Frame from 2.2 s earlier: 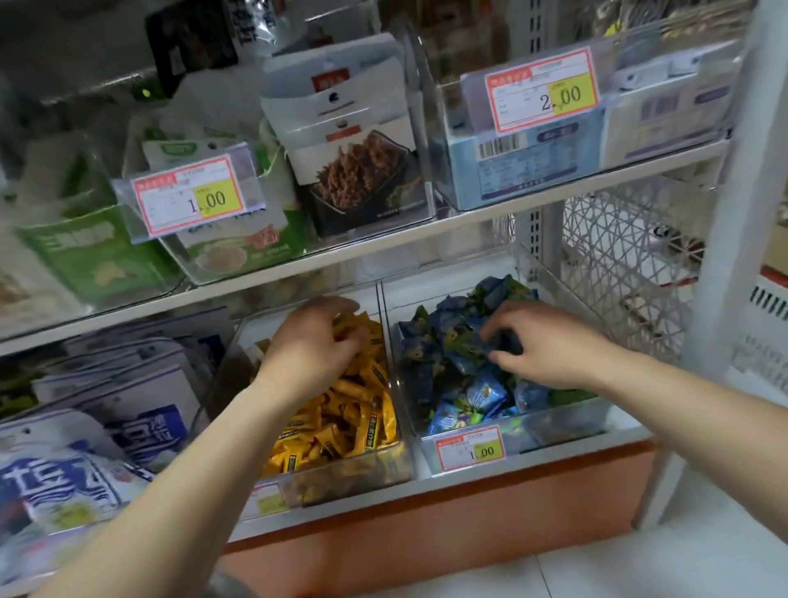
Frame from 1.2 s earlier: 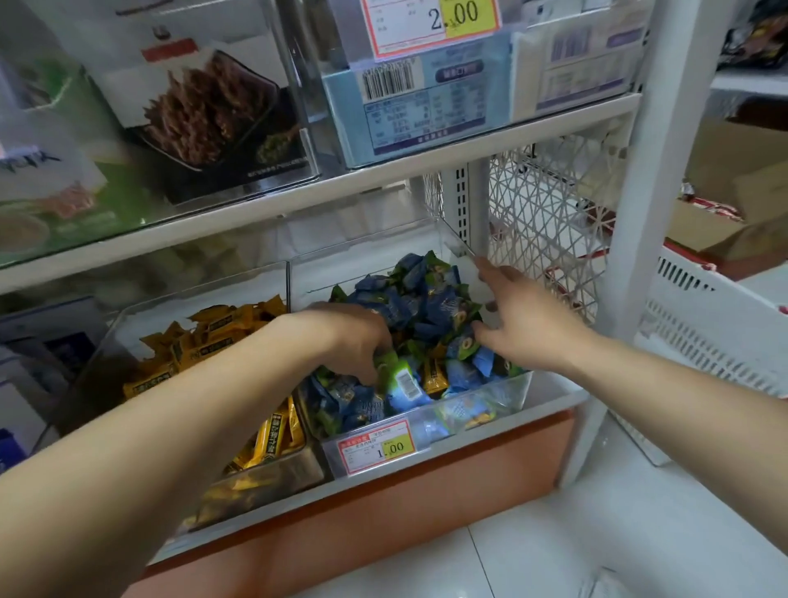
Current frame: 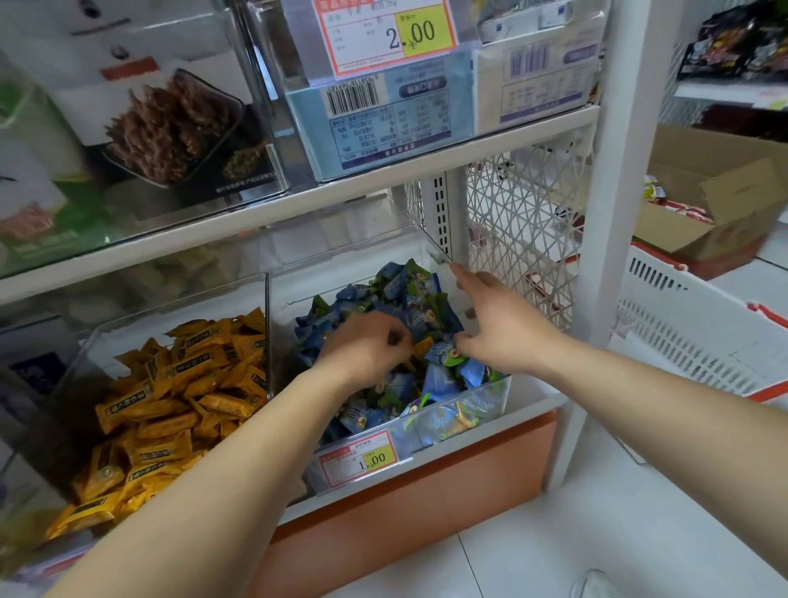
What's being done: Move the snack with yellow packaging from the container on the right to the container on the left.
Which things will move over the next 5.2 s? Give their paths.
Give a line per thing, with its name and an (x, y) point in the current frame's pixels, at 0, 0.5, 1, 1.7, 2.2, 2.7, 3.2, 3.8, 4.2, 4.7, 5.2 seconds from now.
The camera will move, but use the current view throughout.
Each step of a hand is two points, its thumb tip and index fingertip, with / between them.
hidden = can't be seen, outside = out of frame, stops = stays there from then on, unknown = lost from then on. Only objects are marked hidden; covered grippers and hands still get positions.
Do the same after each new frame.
yellow snack packet: (422, 348) (423, 339) (426, 316) (474, 271) (502, 292) (489, 262) (490, 255) (496, 254) (486, 245) (526, 251) (528, 258)
yellow snack packet: hidden hidden hidden hidden hidden (449, 304) (506, 293) (511, 288) (490, 268) (525, 277) (524, 282)
yellow snack packet: hidden hidden hidden hidden hidden hidden hidden (453, 340) (458, 307) (504, 301) (505, 310)
left hand: (411, 340)/(412, 344) (443, 343)/(433, 342) (413, 300)/(414, 305) (430, 270)/(440, 267) (459, 342)/(461, 338) (423, 272)/(422, 278) (442, 274)/(448, 275) (454, 326)/(450, 329) (431, 273)/(431, 280) (454, 276)/(460, 282) (458, 351)/(458, 349)
right hand: (451, 337)/(453, 256) (454, 345)/(442, 296) (439, 301)/(437, 263) (470, 250)/(473, 245) (494, 264)/(490, 265) (455, 246)/(465, 241) (463, 279)/(479, 272) (472, 272)/(490, 264) (453, 251)/(474, 275) (479, 278)/(494, 262) (479, 283)/(498, 264)

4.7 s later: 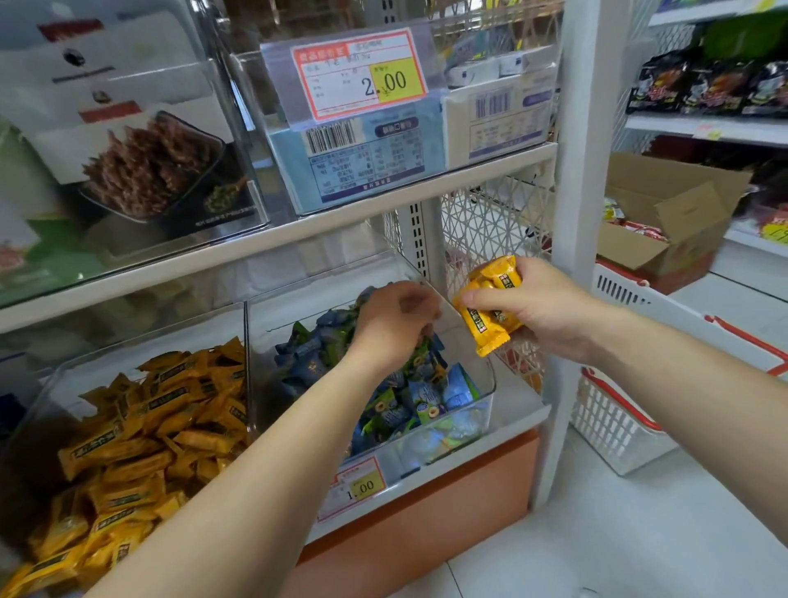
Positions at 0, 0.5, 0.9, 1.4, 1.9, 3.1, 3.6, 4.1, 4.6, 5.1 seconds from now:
yellow snack packet: (500, 275) (502, 281) (438, 275) (193, 322) hidden hidden hidden hidden hidden hidden
yellow snack packet: (500, 300) (500, 304) (436, 297) hidden hidden hidden hidden hidden hidden hidden
yellow snack packet: (481, 323) (483, 331) (419, 327) hidden hidden hidden hidden hidden hidden hidden
yellow snack packet: hidden hidden (386, 313) (122, 367) hidden hidden hidden hidden hidden hidden
bunch of yellow snack packets: hidden hidden hidden hidden hidden (431, 442) (431, 442) (431, 442) (431, 442) (425, 421)
left hand: (433, 299)/(439, 305) (440, 373)/(440, 371) (372, 295)/(369, 295) (126, 373)/(125, 337) (160, 417)/(160, 358) (396, 387)/(397, 368) (435, 414)/(443, 394) (437, 406)/(393, 409) (434, 441)/(408, 415) (427, 413)/(418, 410)
right hand: (457, 301)/(471, 286) (458, 306)/(474, 288) (394, 299)/(410, 282) (138, 351)/(189, 317) (178, 376)/(177, 362) (463, 349)/(451, 306) (456, 354)/(448, 304) (462, 360)/(449, 304) stops

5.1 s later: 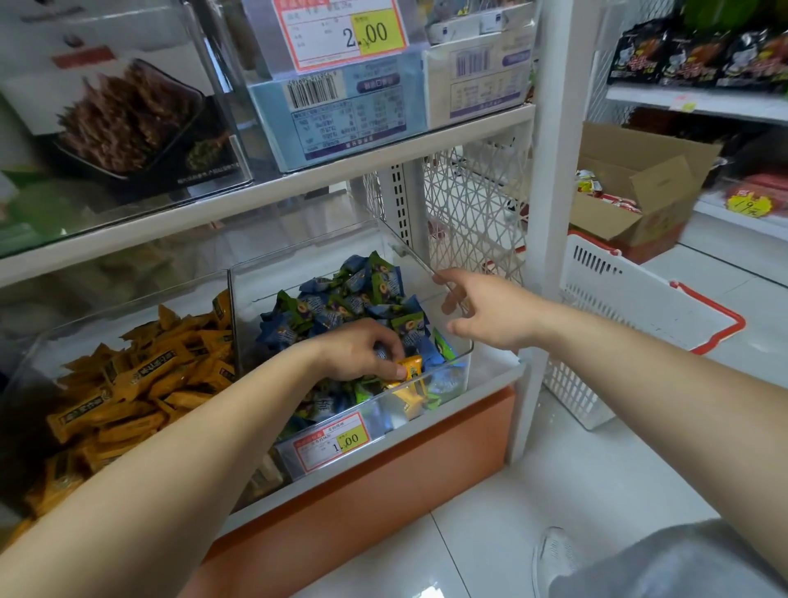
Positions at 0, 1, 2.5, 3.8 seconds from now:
bunch of yellow snack packets: (408, 372) (419, 256) (415, 275) hidden
left hand: (410, 372)/(401, 368) (355, 337)/(354, 331) (371, 328)/(379, 331) (176, 314)/(157, 281)
right hand: (442, 323)/(432, 270) (423, 259)/(421, 235) (407, 285)/(407, 244) (327, 304)/(325, 271)

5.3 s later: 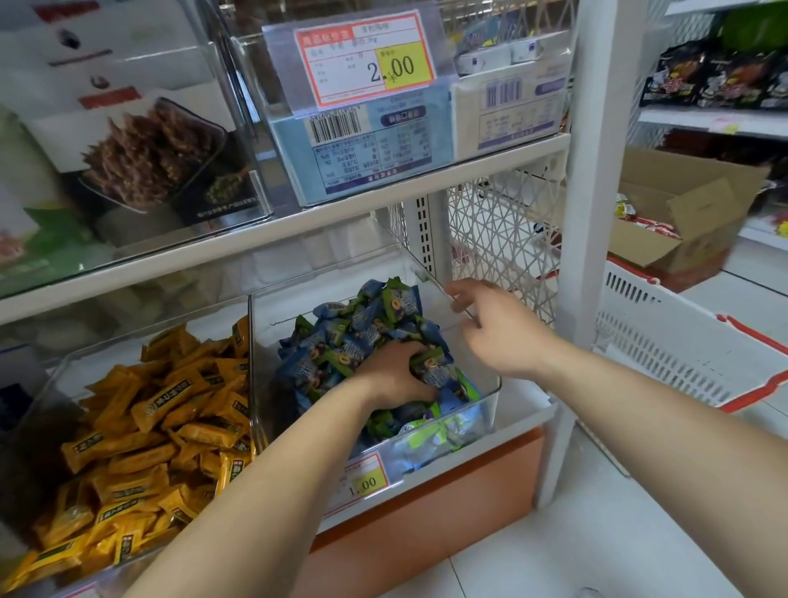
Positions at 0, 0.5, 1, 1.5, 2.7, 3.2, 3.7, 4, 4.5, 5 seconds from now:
yellow snack packet: hidden hidden (391, 340) (342, 381) (467, 332) stops
blue and green snack packet: hidden (428, 365) (376, 307) (357, 349) hidden hidden hidden hidden hidden hidden
left hand: (441, 391)/(427, 342) (427, 392)/(423, 350) (398, 315)/(401, 316) (368, 361)/(350, 349) (453, 401)/(449, 363) (404, 357)/(437, 346) (467, 399)/(427, 388) (457, 409)/(446, 397) (443, 405)/(445, 402) (470, 402)/(465, 390)
right hand: (464, 318)/(444, 283) (465, 320)/(445, 284) (405, 333)/(385, 287) (395, 324)/(382, 306) (463, 295)/(450, 299) (463, 286)/(451, 292) (463, 291)/(449, 299) (461, 296)/(450, 306) (463, 285)/(452, 291) (462, 290)/(448, 292)

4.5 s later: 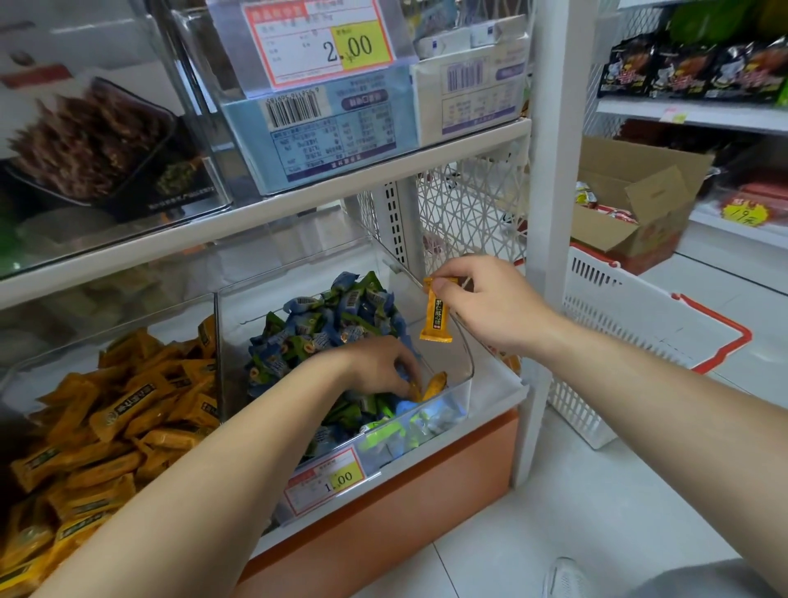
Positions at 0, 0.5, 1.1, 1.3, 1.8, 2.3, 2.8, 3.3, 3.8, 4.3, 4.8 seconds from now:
yellow snack packet: (437, 312) (435, 316) (426, 299) (390, 307) (185, 352) hidden hidden hidden hidden hidden hidden
bunch of yellow snack packets: (426, 387) (432, 368) (379, 300) (353, 295) (159, 365) hidden hidden hidden hidden hidden hidden
left hand: (419, 393)/(422, 391) (446, 389)/(441, 378) (388, 308)/(377, 286) (360, 293)/(357, 279) (220, 360)/(189, 326) (180, 350)/(178, 313) (330, 422)/(326, 385) (336, 423)/(327, 394) (331, 416)/(320, 394) (320, 412)/(315, 399) (261, 393)/(251, 344)
right hand: (434, 273)/(423, 280) (433, 278)/(420, 281) (414, 261)/(419, 284) (382, 268)/(381, 278) (205, 325)/(202, 336) (267, 350)/(259, 340) (367, 398)/(368, 354) (353, 423)/(361, 364) (351, 360)/(356, 314) (350, 325)/(343, 293) (338, 409)/(354, 398)

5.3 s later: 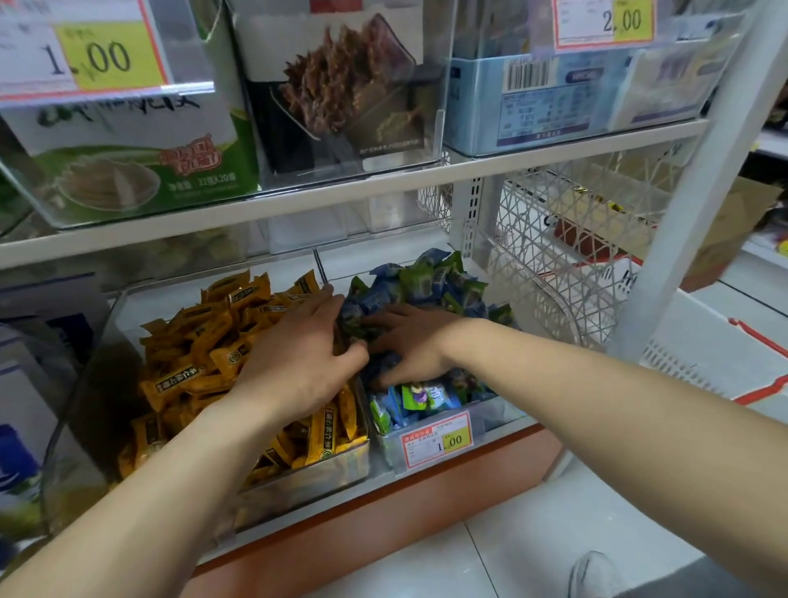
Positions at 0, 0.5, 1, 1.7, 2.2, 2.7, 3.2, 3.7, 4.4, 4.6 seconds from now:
blue and green snack packet: hidden hidden hidden hidden hidden hidden hidden hidden (400, 308) (402, 281)
right hand: (370, 383)/(356, 345) (434, 332)/(454, 324) (403, 378)/(378, 335) (376, 330)/(402, 287) (396, 261)/(418, 297) (384, 316)/(416, 300) (391, 323)/(388, 317) (448, 330)/(456, 312) (395, 321)/(392, 302) (386, 302)/(389, 290)

